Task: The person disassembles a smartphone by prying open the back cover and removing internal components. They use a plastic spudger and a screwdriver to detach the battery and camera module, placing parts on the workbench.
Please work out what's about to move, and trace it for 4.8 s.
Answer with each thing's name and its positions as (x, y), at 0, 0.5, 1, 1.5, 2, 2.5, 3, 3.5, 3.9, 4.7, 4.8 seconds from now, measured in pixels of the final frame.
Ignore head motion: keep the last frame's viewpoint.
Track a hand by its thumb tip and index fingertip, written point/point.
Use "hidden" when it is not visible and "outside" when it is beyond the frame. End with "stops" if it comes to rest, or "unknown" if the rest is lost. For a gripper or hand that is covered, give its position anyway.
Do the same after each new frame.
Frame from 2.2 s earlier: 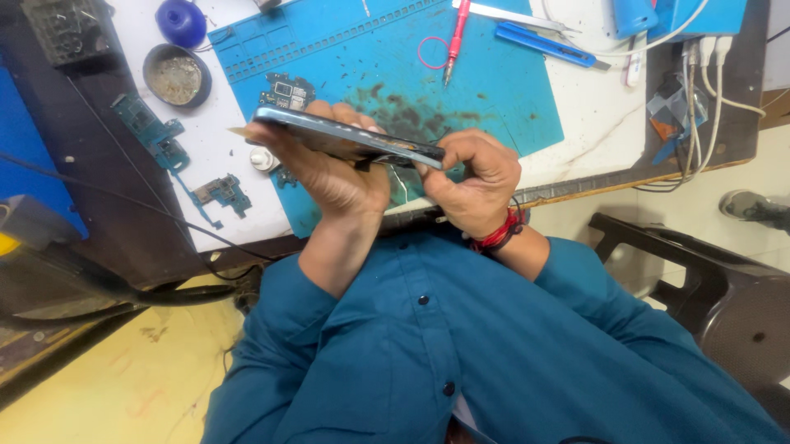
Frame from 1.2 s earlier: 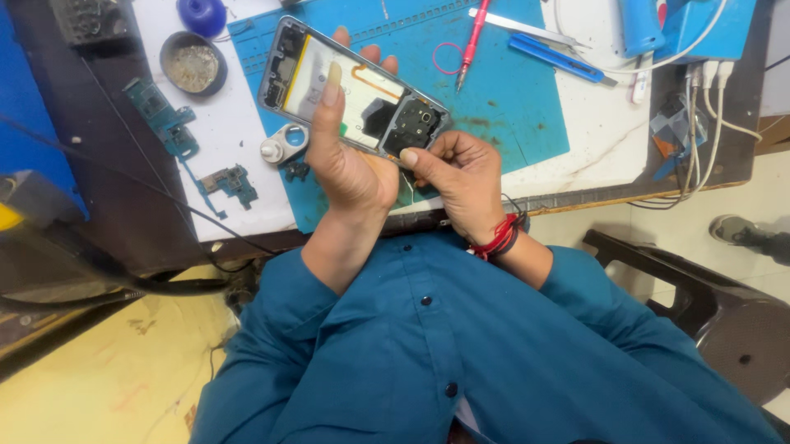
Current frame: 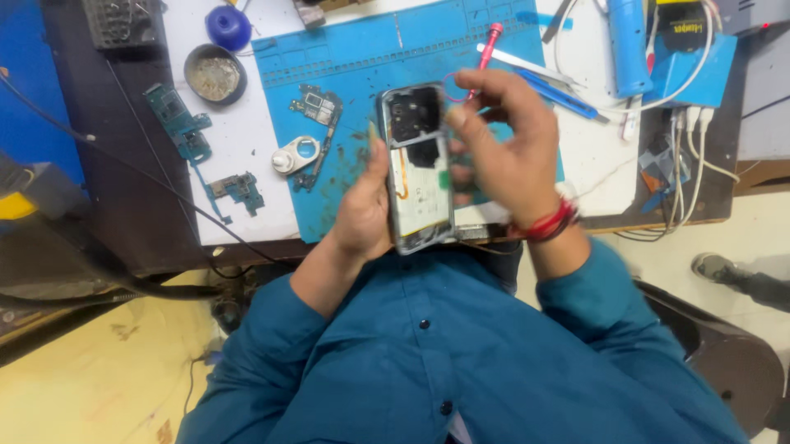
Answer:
smartphone body with battery: (417, 169) (396, 160) (384, 168) (388, 209) (393, 229) (392, 231) (390, 229) (391, 225) (392, 228) (389, 211) (390, 205)
silver-blue phone midframe: (417, 169) (396, 160) (384, 168) (388, 209) (393, 229) (392, 231) (390, 229) (391, 225) (392, 228) (389, 211) (390, 205)
blue-handled pry blade: (562, 97) (562, 97) (562, 97) (577, 111) (532, 125) (577, 128) (519, 181) (498, 209) (500, 211) (460, 227) (455, 209)
black motherboard cover: (413, 116) (388, 125) (362, 135) (368, 165) (379, 178) (378, 183) (377, 187) (376, 185) (377, 188) (374, 174) (371, 167)
orange flex cable: (402, 175) (395, 182) (387, 190) hidden hidden hidden hidden hidden hidden (374, 223) (373, 218)
left hand: (375, 142)/(448, 132) (409, 188)/(381, 106) (357, 162)/(362, 97) (318, 155)/(414, 147) (332, 155)/(435, 172) (331, 160)/(425, 175) (327, 161)/(416, 179) (324, 163)/(415, 182) (324, 166)/(418, 184) (321, 171)/(385, 159) (317, 167)/(390, 154)
right hand: (449, 124)/(457, 88) (415, 218)/(428, 170) (482, 157)/(494, 125) (586, 149)/(601, 136) (541, 141)/(559, 133) (541, 152)/(537, 138) (510, 175)/(496, 166) (461, 209)/(458, 166) (455, 209)/(440, 177) (424, 182)/(420, 154) (430, 173)/(426, 145)

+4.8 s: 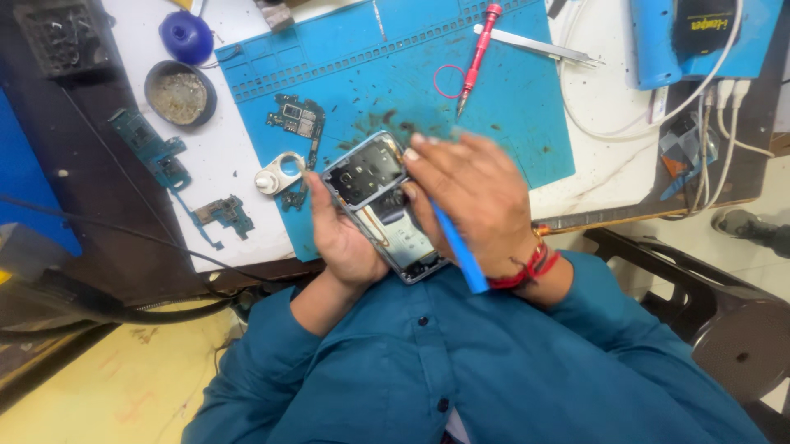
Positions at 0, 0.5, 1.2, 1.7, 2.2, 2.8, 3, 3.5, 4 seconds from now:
smartphone body with battery: (388, 210) (394, 216) (392, 196) (403, 191) (395, 180) (401, 204) (417, 220) stops
silver-blue phone midframe: (388, 210) (394, 216) (393, 196) (403, 191) (396, 180) (401, 204) (417, 219) stops
blue-handled pry blade: (454, 241) (452, 142) (462, 87) (425, 96) (448, 52) (454, 47) stops
SIM card tray: hidden hidden hidden hidden (414, 106) (418, 69) stops
black motherboard cover: (364, 171) (378, 170) (373, 151) (389, 152) (375, 138) (383, 156) (407, 173) (409, 177) (408, 169)
orange flex cable: (372, 226) (371, 217) (369, 205) (386, 204) (377, 194) (382, 215) (398, 228) (402, 235) (400, 229)
left hand: (308, 176)/(384, 155) (320, 157)/(419, 158) (315, 146)/(414, 141) (327, 148)/(423, 135) (318, 140)/(410, 129) (324, 152)/(418, 141) (354, 160)/(439, 158) stops
right hand: (427, 184)/(420, 156) (422, 172)/(426, 151) (431, 140)/(423, 122) (430, 140)/(422, 118) (433, 98)/(428, 90) (430, 98)/(436, 81) (421, 169)/(430, 142) (424, 176)/(448, 153) (430, 176)/(443, 158)

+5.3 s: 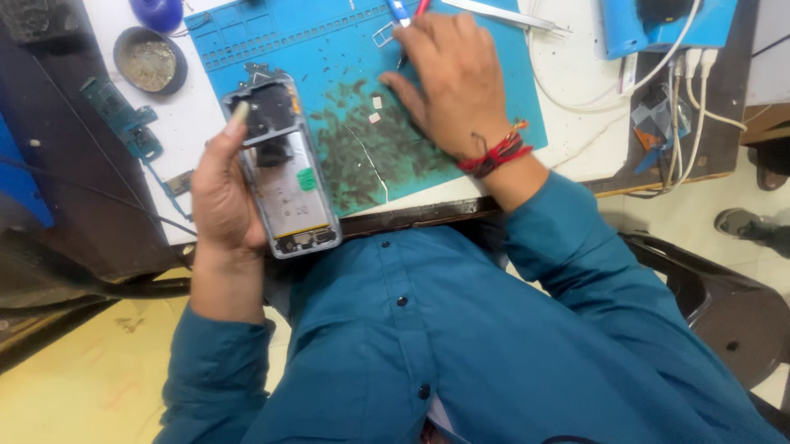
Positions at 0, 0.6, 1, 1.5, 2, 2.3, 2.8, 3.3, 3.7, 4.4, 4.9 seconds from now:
smartphone body with battery: (284, 169) (312, 172) (341, 175) (441, 132) (414, 152) (415, 159) (413, 149) (408, 144) (406, 143) (416, 144) (416, 144)
silver-blue phone midframe: (284, 169) (314, 172) (343, 175) (444, 126) (417, 145) (406, 123) (382, 89) stops
black motherboard cover: (265, 111) (300, 113) (344, 116) (461, 127) (457, 124) (455, 136) (454, 128) (452, 129) (452, 128) hidden hidden
orange flex cable: hidden hidden (317, 178) hidden hidden hidden hidden (416, 122) stops
left hand: (234, 119)/(271, 106) (272, 118)/(307, 105) (336, 138)/(344, 104) (466, 164)/(440, 86) (414, 192)/(389, 130) (385, 146)/(363, 108) (424, 184)/(414, 148) (431, 189)/(427, 158) stops
right hand: (385, 93)/(397, 43) (386, 80)/(387, 27) (382, 63)/outside (510, 96)/(530, 68) (499, 114)/(517, 90) (494, 122)/(511, 96) (464, 163)/(458, 101) (472, 157)/(454, 103) (472, 157)/(458, 99) (510, 58)/(522, 32) (443, 130)/(444, 112)

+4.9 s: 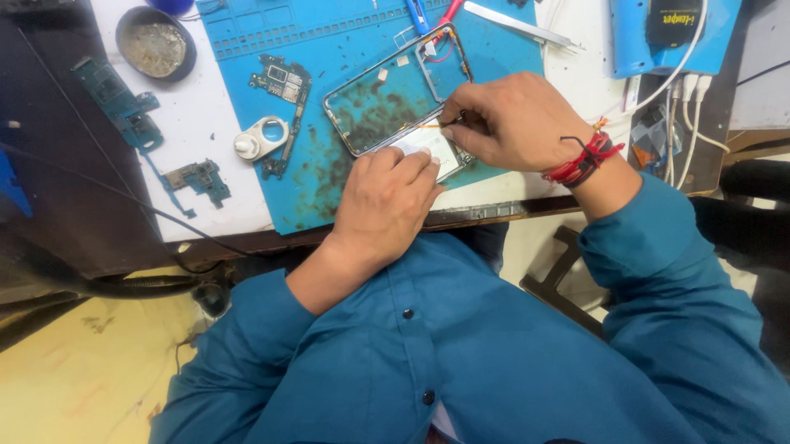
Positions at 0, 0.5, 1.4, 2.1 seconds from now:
smartphone body with battery: (425, 148) (426, 147) (413, 156) (468, 135)
orange flex cable: (428, 125) (406, 114) stops
left hand: (440, 193)/(437, 161) (438, 195)/(439, 158) (411, 205)/(365, 117) (363, 158)/(346, 149)
right hand: (451, 135)/(453, 118) (471, 89)/(474, 84) (439, 187)/(431, 188) (484, 153)/(502, 155)

